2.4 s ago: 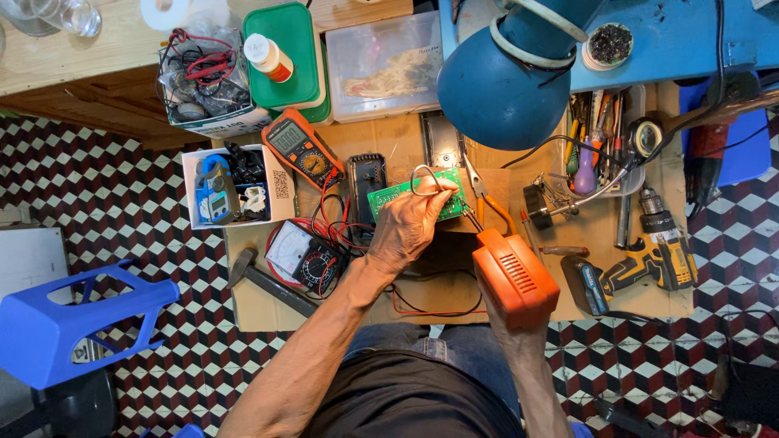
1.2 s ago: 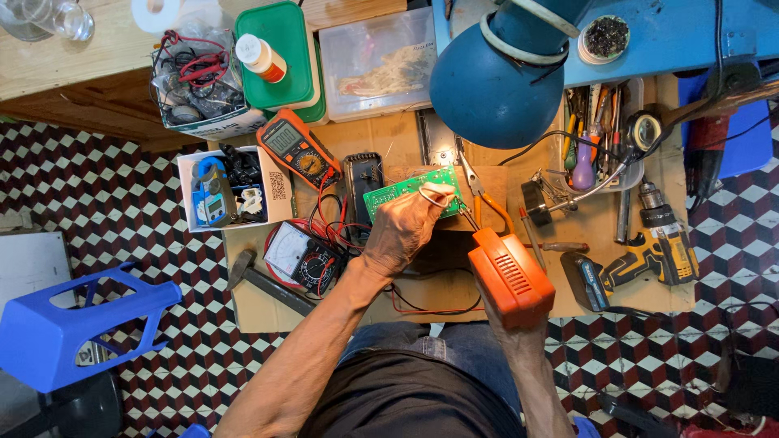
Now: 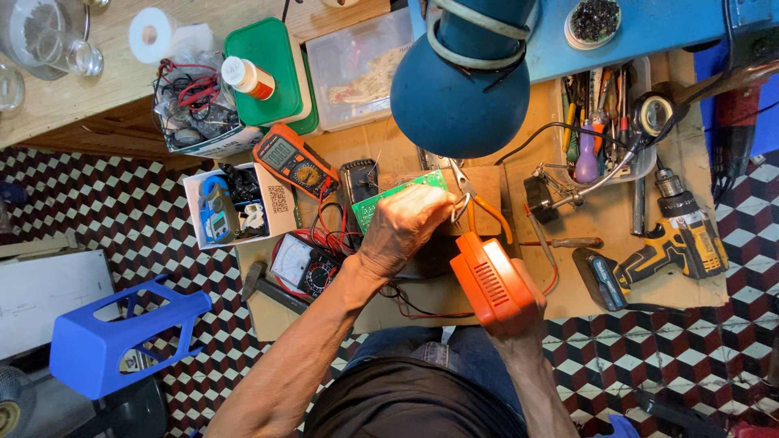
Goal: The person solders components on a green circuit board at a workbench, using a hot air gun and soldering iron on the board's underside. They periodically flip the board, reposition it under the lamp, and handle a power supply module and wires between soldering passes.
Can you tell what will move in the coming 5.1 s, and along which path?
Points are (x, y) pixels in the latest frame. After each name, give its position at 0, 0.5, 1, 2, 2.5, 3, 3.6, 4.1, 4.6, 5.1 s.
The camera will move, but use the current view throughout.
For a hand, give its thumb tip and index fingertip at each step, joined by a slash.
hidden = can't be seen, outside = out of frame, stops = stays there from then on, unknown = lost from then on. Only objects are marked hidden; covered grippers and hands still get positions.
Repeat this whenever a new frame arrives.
orange soldering gun: (491, 280) (565, 295) (656, 239) (632, 242) stops
green and tan circuit board: (397, 202) (397, 202) (397, 202) (397, 202) (409, 206) (418, 206) (419, 209) (379, 219) (377, 225) (401, 219)
looped white wire: (459, 208) (451, 214) (447, 225) (386, 248) (374, 250) (353, 269) (485, 291) (499, 251) (467, 270) hidden
left hand: (451, 209)/(448, 199) (429, 218)/(447, 196) (444, 217)/(424, 210) (388, 246)/(371, 235) (344, 264)/(320, 204) (337, 269)/(315, 210) (340, 268)/(312, 201) (341, 245)/(314, 180) (326, 242)/(281, 181) (335, 243)/(283, 174)
right hand: (477, 281)/(484, 272) (534, 299)/(548, 291) (665, 260)/(711, 259) (377, 249)/(383, 224) (368, 242)/(376, 242) (345, 250)/(348, 247) (442, 261)/(450, 260) (501, 280)/(510, 281) (398, 218)/(401, 206) (388, 216)/(392, 212)

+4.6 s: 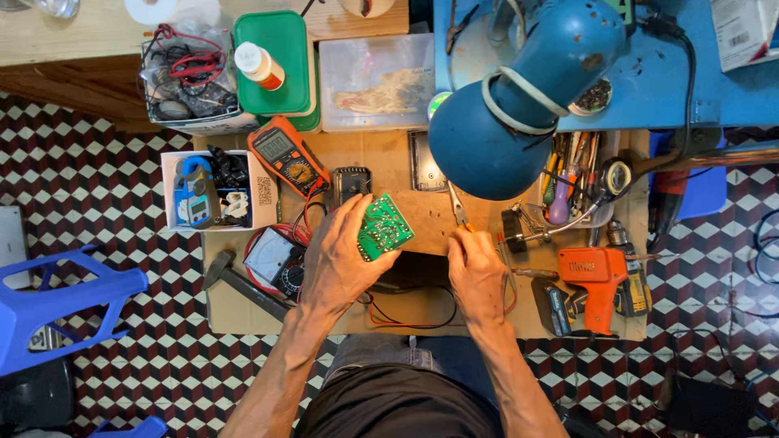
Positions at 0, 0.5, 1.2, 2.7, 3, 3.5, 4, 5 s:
green and tan circuit board: (380, 230) (402, 228) (406, 220) (391, 222) (394, 225) (394, 227) stops
left hand: (394, 252)/(367, 195) (405, 254)/(374, 191) (404, 201)/(414, 187) (380, 175)/(397, 186) (384, 179)/(402, 187) (387, 180)/(405, 190) stops
right hand: (452, 239)/(455, 229) (435, 234)/(439, 231) (477, 223)/(468, 214) (451, 192)/(447, 185) (446, 189)/(444, 183) (440, 192)/(440, 189) (434, 185)/(431, 181) (453, 189)/(446, 182)

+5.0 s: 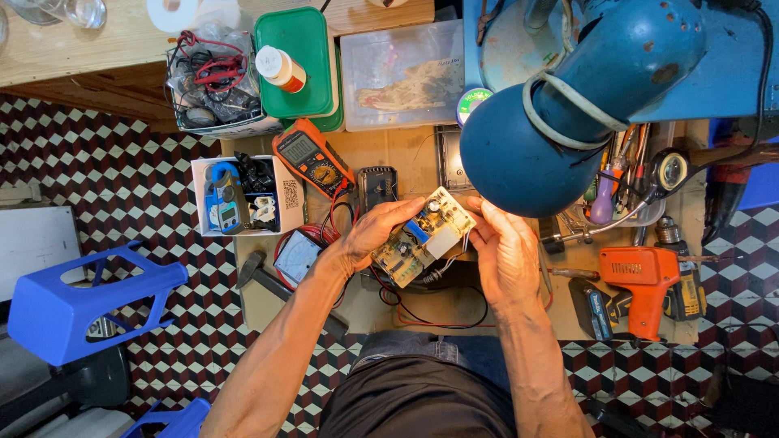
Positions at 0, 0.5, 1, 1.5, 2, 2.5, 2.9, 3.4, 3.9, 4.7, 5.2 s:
green and tan circuit board: (424, 236) (427, 235) (428, 237) (439, 232) (447, 233) (452, 233) (456, 241) (449, 251) (432, 255) (417, 256) (422, 258)
left hand: (416, 202)/(439, 207) (422, 203)/(442, 210) (421, 211)/(441, 213) (429, 218)/(443, 218) (433, 223)/(448, 215) (437, 226)/(449, 215) (445, 233)/(454, 222) (437, 237)/(443, 242) (426, 227)/(439, 241) (408, 229)/(425, 242) (412, 232)/(431, 241)
right hand: (491, 206)/(484, 196) (474, 207)/(468, 199) (466, 208)/(462, 204) (467, 207)/(460, 204) (471, 210)/(467, 205) (481, 220)/(482, 203) (479, 225)/(484, 211) (478, 233)/(480, 222) (489, 232)/(482, 231) (493, 232)/(486, 230) (506, 240)/(498, 228)

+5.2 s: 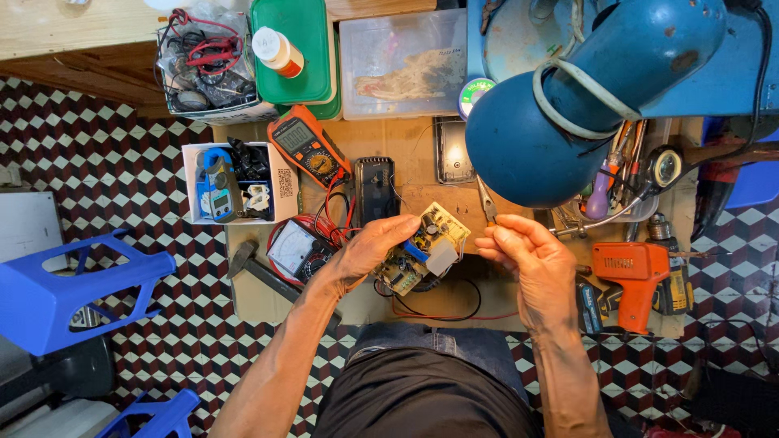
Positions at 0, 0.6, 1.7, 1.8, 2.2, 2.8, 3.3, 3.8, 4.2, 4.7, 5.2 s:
green and tan circuit board: (422, 248) (421, 249) (438, 269) (436, 281) (405, 335) (403, 309) (409, 300) (407, 305) (409, 306) (417, 284) (421, 278)
left hand: (414, 221)/(432, 231) (411, 219)/(432, 227) (426, 238)/(447, 245) (425, 245)/(444, 255) (401, 301)/(425, 307) (392, 279)/(419, 281) (397, 272)/(424, 271) (395, 284)/(426, 280) (395, 298)/(425, 289) (406, 279)/(427, 266) (408, 272)/(427, 258)
right hand: (507, 231)/(499, 219) (468, 227)/(467, 216) (491, 259)/(490, 251) (494, 274)/(493, 265) (456, 326)/(464, 317) (436, 283)/(439, 277) (440, 273)/(447, 264) (437, 284)/(441, 281) (437, 295)/(439, 290) (446, 271)/(446, 266) (450, 264)/(452, 261)

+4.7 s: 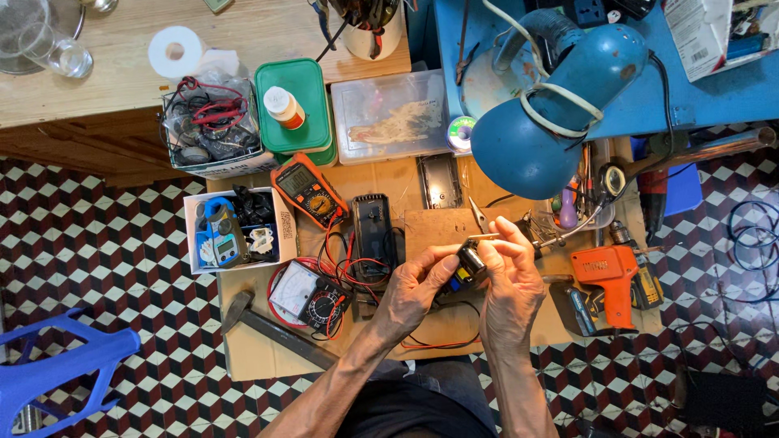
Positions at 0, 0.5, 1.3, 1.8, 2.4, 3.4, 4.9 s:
green and tan circuit board: (463, 266) (465, 262) (469, 271) (470, 270) (461, 271) (446, 275) (440, 274)
left hand: (453, 262)/(466, 252) (454, 256)/(465, 245) (464, 263)/(475, 253) (465, 262)/(477, 259) (458, 254)/(470, 256) (442, 252)/(457, 257) (446, 244)/(456, 253)

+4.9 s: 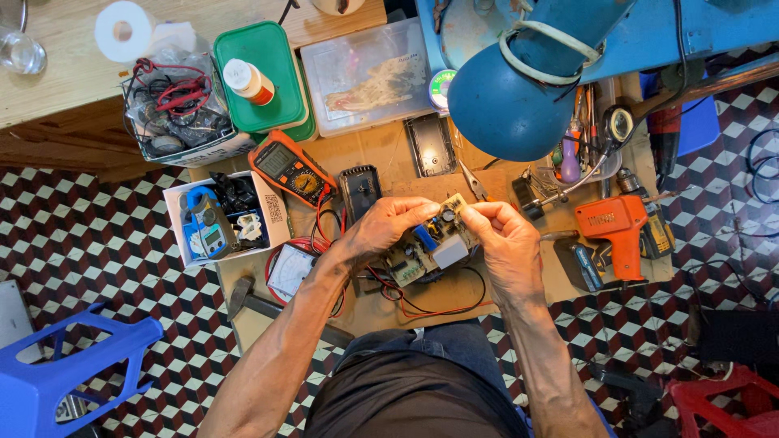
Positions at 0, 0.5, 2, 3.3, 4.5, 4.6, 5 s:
green and tan circuit board: (428, 242) (426, 239) (423, 239) (412, 244) (420, 250) stops
left hand: (432, 210)/(445, 217) (431, 205)/(443, 215) (426, 205)/(438, 215) (415, 211)/(427, 220) (433, 216)/(438, 233) stops
right hand: (469, 211)/(466, 206) (463, 210)/(465, 208) (476, 199)/(463, 202) (472, 209)/(466, 205) (460, 229)/(462, 225) stops

